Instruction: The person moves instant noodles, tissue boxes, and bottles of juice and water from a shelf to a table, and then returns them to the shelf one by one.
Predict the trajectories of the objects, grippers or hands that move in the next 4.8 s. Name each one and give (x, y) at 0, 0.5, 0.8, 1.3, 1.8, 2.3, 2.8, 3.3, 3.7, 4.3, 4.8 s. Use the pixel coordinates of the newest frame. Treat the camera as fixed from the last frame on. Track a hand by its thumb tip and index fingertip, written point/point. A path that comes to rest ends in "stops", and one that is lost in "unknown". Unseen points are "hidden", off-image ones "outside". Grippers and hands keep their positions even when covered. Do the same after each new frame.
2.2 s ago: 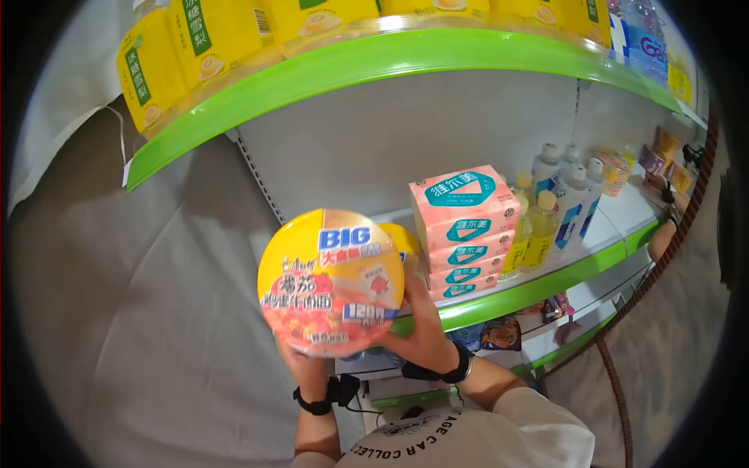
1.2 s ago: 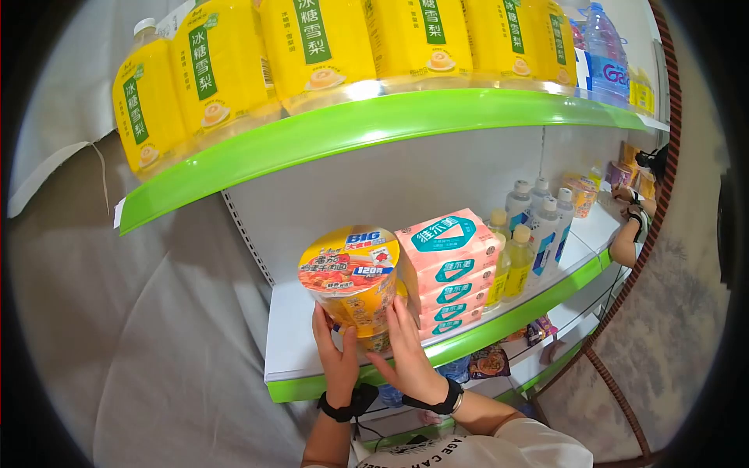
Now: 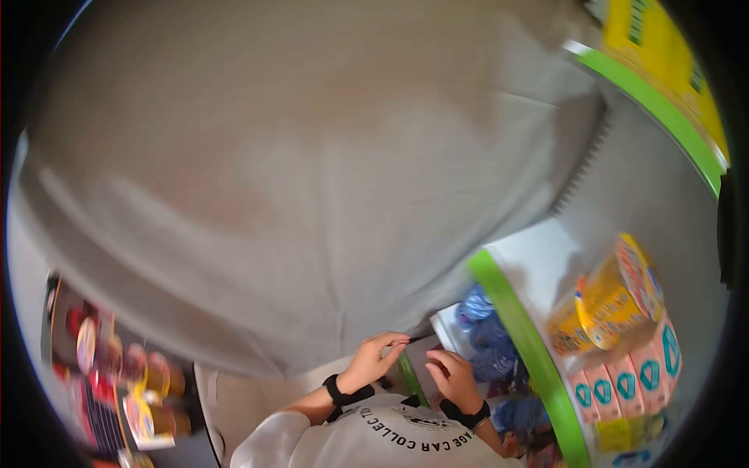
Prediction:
yellow BIG instant noodle cup: (147, 419) (147, 419) (147, 419) (147, 419) (146, 421) (123, 421) (200, 379) (411, 337) (502, 300) (549, 241) (543, 245)
left hand: (402, 345)/(406, 337) (305, 404)/(303, 392) (236, 421)/(232, 411) (150, 445)/(139, 442) (144, 439)/(140, 435) (115, 443)/(116, 426) (172, 387)/(171, 362) (359, 336)/(361, 318) (451, 297)/(461, 284) (515, 222)/(524, 214) (515, 231)/(522, 226)
right hand: (429, 368)/(431, 357) (344, 411)/(337, 400) (281, 422)/(271, 412) (167, 416)/(158, 402) (165, 416)/(151, 406) (136, 418)/(132, 397) (222, 391)/(232, 364) (414, 385)/(460, 335) (484, 357)/(546, 320) (529, 276)/(578, 275) (517, 283)/(562, 276)

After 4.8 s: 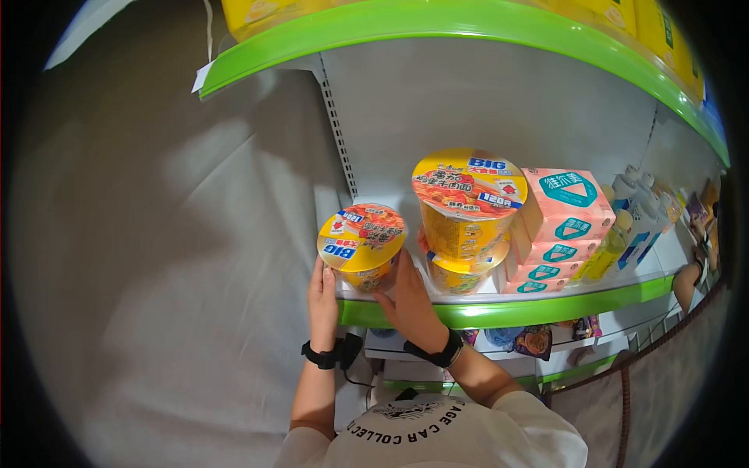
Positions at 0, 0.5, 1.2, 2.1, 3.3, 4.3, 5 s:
yellow BIG instant noodle cup: (364, 245) (375, 259) stops
left hand: (330, 269)/(333, 253) (334, 391)/(335, 382) outside outside outside unknown
right hand: (378, 298)/(404, 251) (379, 388)/(368, 371) outside outside outside outside outside/(342, 459)

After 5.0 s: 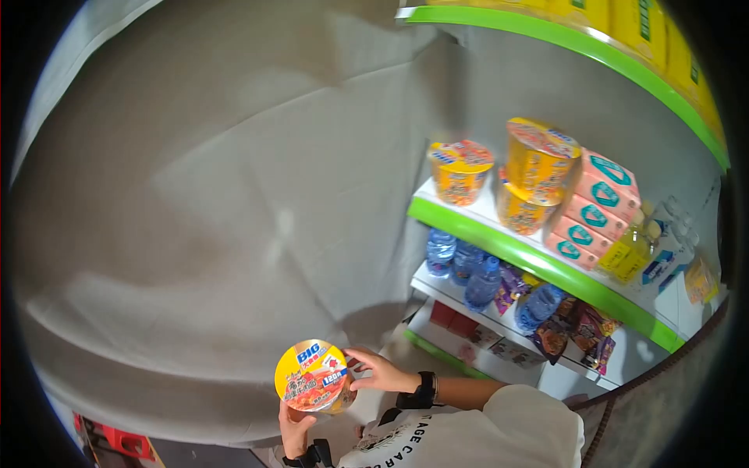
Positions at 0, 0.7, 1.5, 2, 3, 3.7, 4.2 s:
yellow BIG instant noodle cup: (315, 377) (418, 214) (454, 123) (460, 129) stops
left hand: (320, 419)/(294, 390) (387, 246)/(364, 220) (423, 134)/(429, 127) (432, 147)/(431, 134) (476, 299)/(480, 295) (474, 320)/(480, 313) (427, 241)/(429, 228)
right hand: (352, 389)/(342, 349) (444, 265)/(469, 217) (452, 162)/(486, 133) (448, 194)/(483, 164) (495, 333)/(500, 325) (494, 342)/(499, 330) (478, 268)/(486, 247)

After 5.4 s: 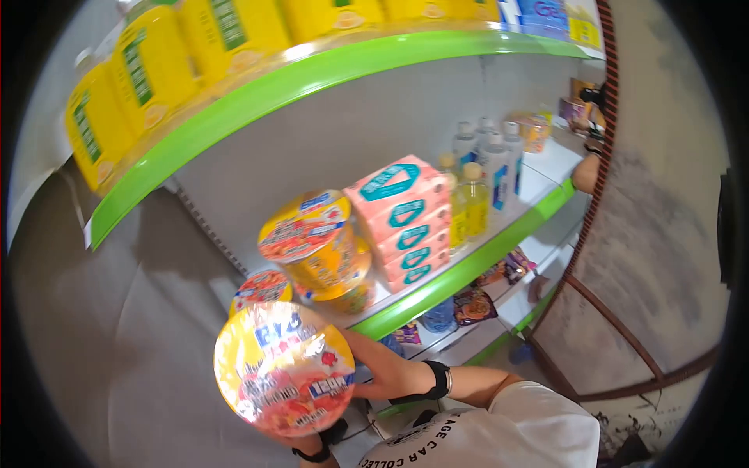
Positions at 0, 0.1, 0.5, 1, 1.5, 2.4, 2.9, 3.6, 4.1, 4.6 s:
yellow BIG instant noodle cup: (284, 369) (327, 372) (425, 346) (499, 390) (546, 451) outside hidden outside stops
left hand: (278, 404)/(243, 393) (303, 403)/(276, 382) (399, 379)/(370, 346) (456, 389)/(466, 362) (522, 443)/(536, 421) outside outside outside/(572, 467) (499, 457)/(508, 447) (269, 370)/(257, 353)
right hand: (341, 394)/(329, 325) (383, 393)/(376, 324) (461, 385)/(475, 324) (485, 432)/(539, 401) outside/(565, 467) unknown

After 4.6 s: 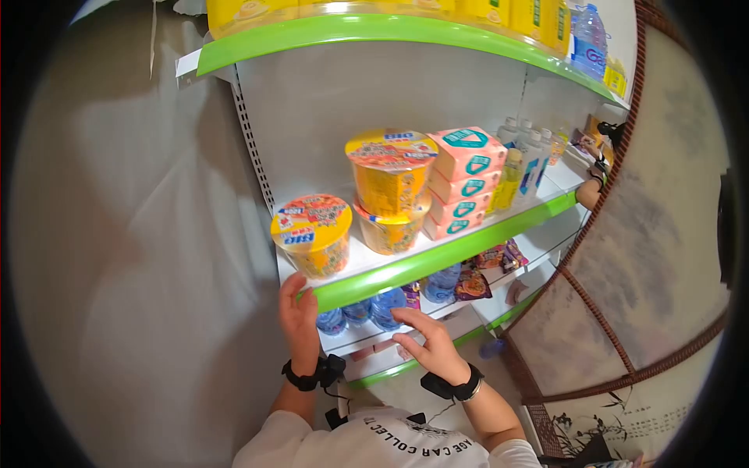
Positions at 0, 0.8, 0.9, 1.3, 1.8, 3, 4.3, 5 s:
yellow BIG instant noodle cup: (314, 234) (308, 228) (302, 231) (363, 271) (470, 336) (585, 464) outside outside
left hand: (312, 296)/(300, 275) (289, 258)/(278, 243) (273, 270)/(265, 251) (325, 293)/(312, 274) (423, 324)/(434, 312) (583, 456)/(587, 444) (603, 464)/(605, 455) (548, 423)/(551, 416)
right hand: (396, 338)/(396, 313) (328, 264)/(348, 213) (331, 275)/(351, 215) (418, 317)/(427, 265) (484, 379)/(507, 357) outside outside (537, 447)/(541, 439)

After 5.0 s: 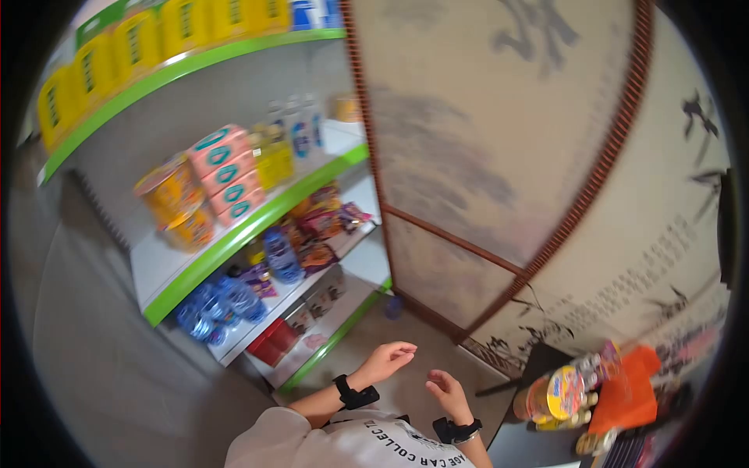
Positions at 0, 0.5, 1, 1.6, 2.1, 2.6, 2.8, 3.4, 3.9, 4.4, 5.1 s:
yellow BIG instant noodle cup: (171, 190) (171, 190) (171, 190) (170, 191) (158, 202) (200, 247) (224, 251) (328, 307) (444, 377) (507, 438) (589, 412)
left hand: (412, 357)/(416, 349) (248, 299)/(250, 291) (160, 253)/(152, 238) (156, 216)/(146, 206) (153, 245)/(134, 227) (165, 267)/(161, 252) (183, 275)/(183, 250) (279, 316)/(290, 289) (406, 374)/(416, 351) (490, 427)/(502, 412) (573, 404)/(590, 381)
right hand: (428, 385)/(430, 375) (301, 322)/(301, 311) (208, 243)/(207, 225) (180, 208)/(194, 173) (173, 229)/(184, 182) (208, 264)/(221, 215) (228, 277)/(250, 229) (316, 344)/(365, 309) (424, 416)/(480, 390) (483, 462)/(524, 452) (562, 430)/(593, 431)

